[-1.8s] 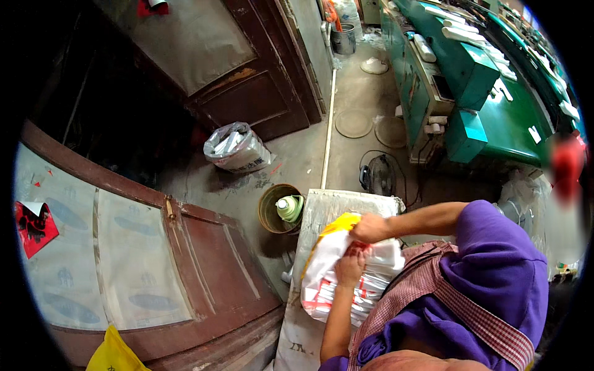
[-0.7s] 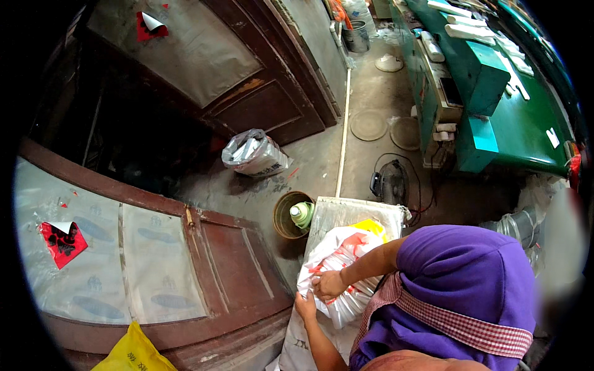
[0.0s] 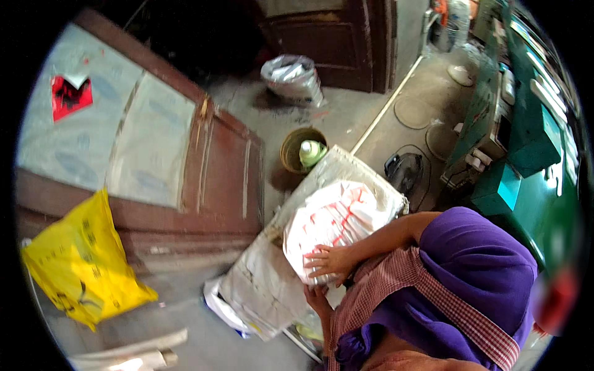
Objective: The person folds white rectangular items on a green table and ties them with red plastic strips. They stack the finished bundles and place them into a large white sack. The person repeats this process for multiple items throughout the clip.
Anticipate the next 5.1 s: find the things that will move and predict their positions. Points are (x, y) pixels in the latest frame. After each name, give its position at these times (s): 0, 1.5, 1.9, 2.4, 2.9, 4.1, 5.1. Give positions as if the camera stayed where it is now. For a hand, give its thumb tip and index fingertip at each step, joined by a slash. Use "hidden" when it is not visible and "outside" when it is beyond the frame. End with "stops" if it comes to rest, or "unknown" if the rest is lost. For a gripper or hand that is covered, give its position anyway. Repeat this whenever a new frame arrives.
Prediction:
white sack with red and yellow print: (332, 227) (325, 229) (326, 238) (321, 238) (325, 234) hidden hidden
left hand: (315, 285)/(305, 280) (363, 248)/(374, 225) (353, 252)/(360, 237) (324, 240)/(322, 219) (309, 235)/(303, 219) (521, 222)/(530, 218) (523, 162)/(523, 147)
right hand: (337, 284)/(307, 275) (374, 240)/(376, 226) (354, 252)/(352, 229) (343, 250)/(346, 228) (428, 265)/(429, 260) (500, 278)/(506, 277) (573, 197)/(577, 189)

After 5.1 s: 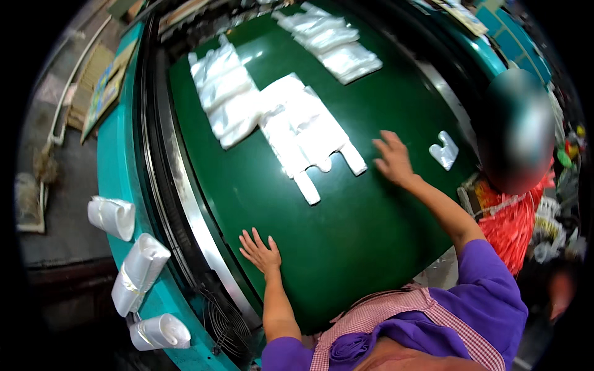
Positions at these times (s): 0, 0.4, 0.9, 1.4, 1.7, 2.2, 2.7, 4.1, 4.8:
pile of white plastic bags: (226, 93) (226, 93) (232, 101) (258, 166) (314, 223) (312, 148) (310, 124) stops
stack of white plastic bags: (329, 42) (329, 42) (329, 42) (329, 42) (329, 42) (329, 42) (332, 42) (364, 241) (344, 206)
small white plastic offcut: (445, 150) (445, 150) (445, 150) (445, 150) (445, 150) (445, 150) (445, 150) (445, 150) (445, 244)
left hand: (270, 240)/(254, 231) (273, 245)/(257, 235) (277, 247)/(260, 237) (279, 245)/(260, 238) (277, 259)/(273, 249) (264, 169)/(249, 156) (259, 199)/(248, 186) (325, 284)/(316, 271) (319, 203)/(299, 184)
right hand: (379, 161)/(378, 142) (305, 131)/(298, 116) (216, 90)/(216, 69) (256, 171)/(257, 164) (304, 237)/(311, 235) (318, 137)/(317, 143) (320, 59)/(320, 32) (348, 242)/(352, 227) (428, 252)/(445, 235)

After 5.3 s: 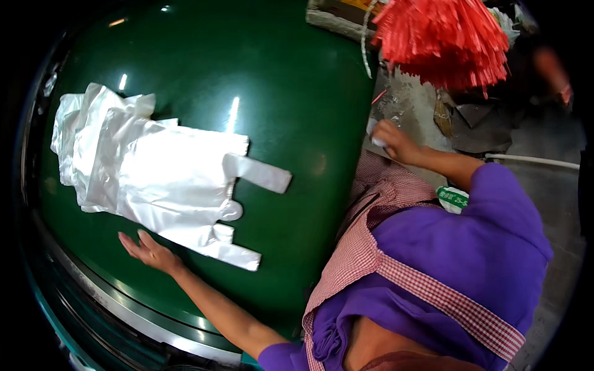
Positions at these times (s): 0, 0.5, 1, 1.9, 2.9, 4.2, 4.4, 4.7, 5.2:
stack of white plastic bags: (186, 185) (168, 187) (249, 206) (250, 211) (284, 216) (294, 225) (297, 242) (340, 239) (279, 241)
red plastic strip: hidden hidden hidden hidden hidden hidden (355, 64) (340, 122) (288, 206)
left hand: (139, 232)/(121, 232) (211, 214)/(200, 205) (326, 262)/(302, 248) (309, 239)/(308, 221) (305, 253)/(303, 239) (303, 229)/(285, 219) (308, 251)/(298, 244) (347, 248)/(337, 230) (285, 253)/(271, 242)
right hand: (388, 145)/(371, 137) (349, 88)/(355, 76) (359, 185)/(331, 192) (288, 209)/(272, 207) (293, 197)/(265, 194) (378, 64)/(359, 62) (330, 108)/(316, 116) (358, 241)/(347, 241) (361, 268)/(349, 272)

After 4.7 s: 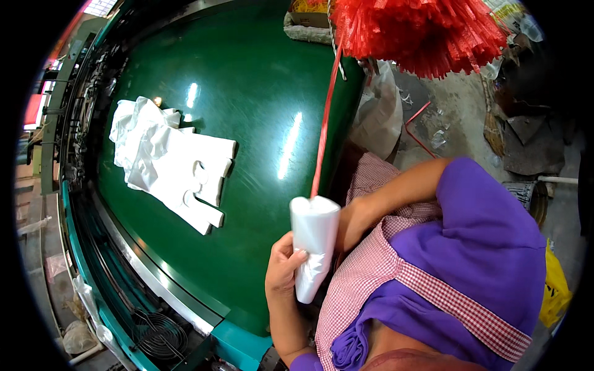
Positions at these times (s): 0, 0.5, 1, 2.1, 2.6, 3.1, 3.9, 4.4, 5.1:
stack of white plastic bags: (313, 246) (263, 237) (269, 198) (212, 269) (180, 291) stops
stack of white plastic bags: (191, 174) (191, 174) (191, 174) (191, 174) (219, 193) (211, 173) (226, 189) (231, 195) (232, 190)
red plastic strip: (325, 130) (228, 194) (233, 180) (216, 253) (174, 282) stops
left hand: (305, 252)/(308, 235) (260, 245)/(252, 233) (238, 229)/(238, 227) (233, 275)/(210, 278) (235, 239)/(223, 227) (222, 205)/(209, 188) (263, 237)/(254, 221) (265, 261)/(264, 251) (249, 210)/(246, 207)
right hand: (329, 251)/(321, 250) (279, 265)/(271, 266) (269, 236)/(261, 233) (231, 278)/(236, 270) (255, 207)/(244, 199) (236, 188)/(239, 180) (362, 147)/(352, 132) (306, 182)/(294, 187) (235, 196)/(222, 182)

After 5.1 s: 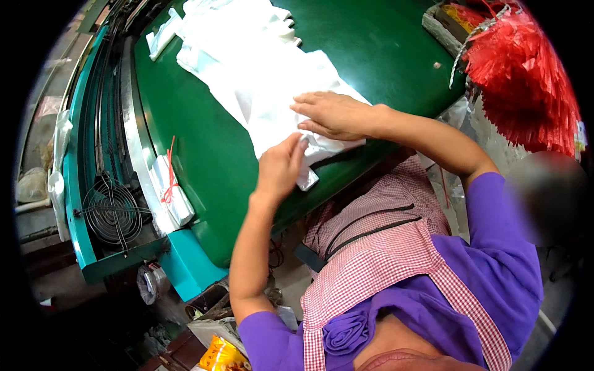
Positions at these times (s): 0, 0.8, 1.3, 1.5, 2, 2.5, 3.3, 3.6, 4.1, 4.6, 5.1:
stack of white plastic bags: (302, 121) (327, 165) (322, 156) (331, 162) (337, 149) (314, 171) (305, 175) (306, 177) (311, 177) (302, 197) (190, 161)
stack of white plastic bags: hidden (284, 104) (284, 104) (284, 104) (284, 104) (284, 104) (284, 104) (284, 104) (284, 104) (284, 104) (276, 120)
red plastic strip: hidden hidden hidden hidden hidden hidden (259, 141) (274, 160) (263, 168) (270, 178) (185, 167)
left hand: (304, 149)/(301, 145) (299, 196)/(310, 183) (302, 174)/(307, 158) (321, 191)/(324, 172) (312, 160)/(308, 137) (310, 173)/(299, 150) (298, 172)/(290, 148) (306, 170)/(297, 149) (293, 170)/(286, 171) (249, 160)/(245, 166) (193, 184)/(168, 169)
right hand: (305, 129)/(296, 107) (341, 137)/(320, 117) (363, 148)/(331, 150) (365, 193)/(346, 155) (369, 127)/(367, 115) (454, 111)/(452, 111) (361, 205)/(359, 201) (321, 153)/(306, 161) (300, 170)/(301, 178) (320, 213)/(317, 203) (296, 153)/(280, 133)

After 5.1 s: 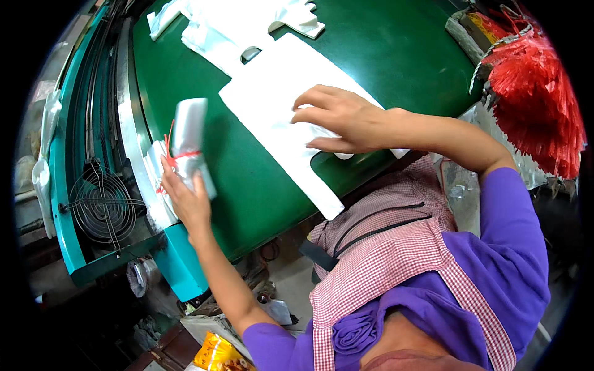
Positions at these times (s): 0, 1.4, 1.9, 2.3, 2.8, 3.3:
stack of white plastic bags: (191, 148) (178, 155) stops
stack of white plastic bags: (292, 107) (299, 131) (291, 113) (296, 109) (315, 157) (329, 157)
left hand: (193, 173)/(166, 156) (322, 207)/(328, 191) (292, 155)/(288, 135) (298, 160)/(296, 144) (298, 179)/(310, 163) (316, 194)/(323, 169)
right hand: (312, 144)/(298, 121) (334, 179)/(327, 167) (321, 163)/(303, 132) (358, 162)/(340, 150) (352, 147)/(328, 150) (358, 188)/(340, 156)

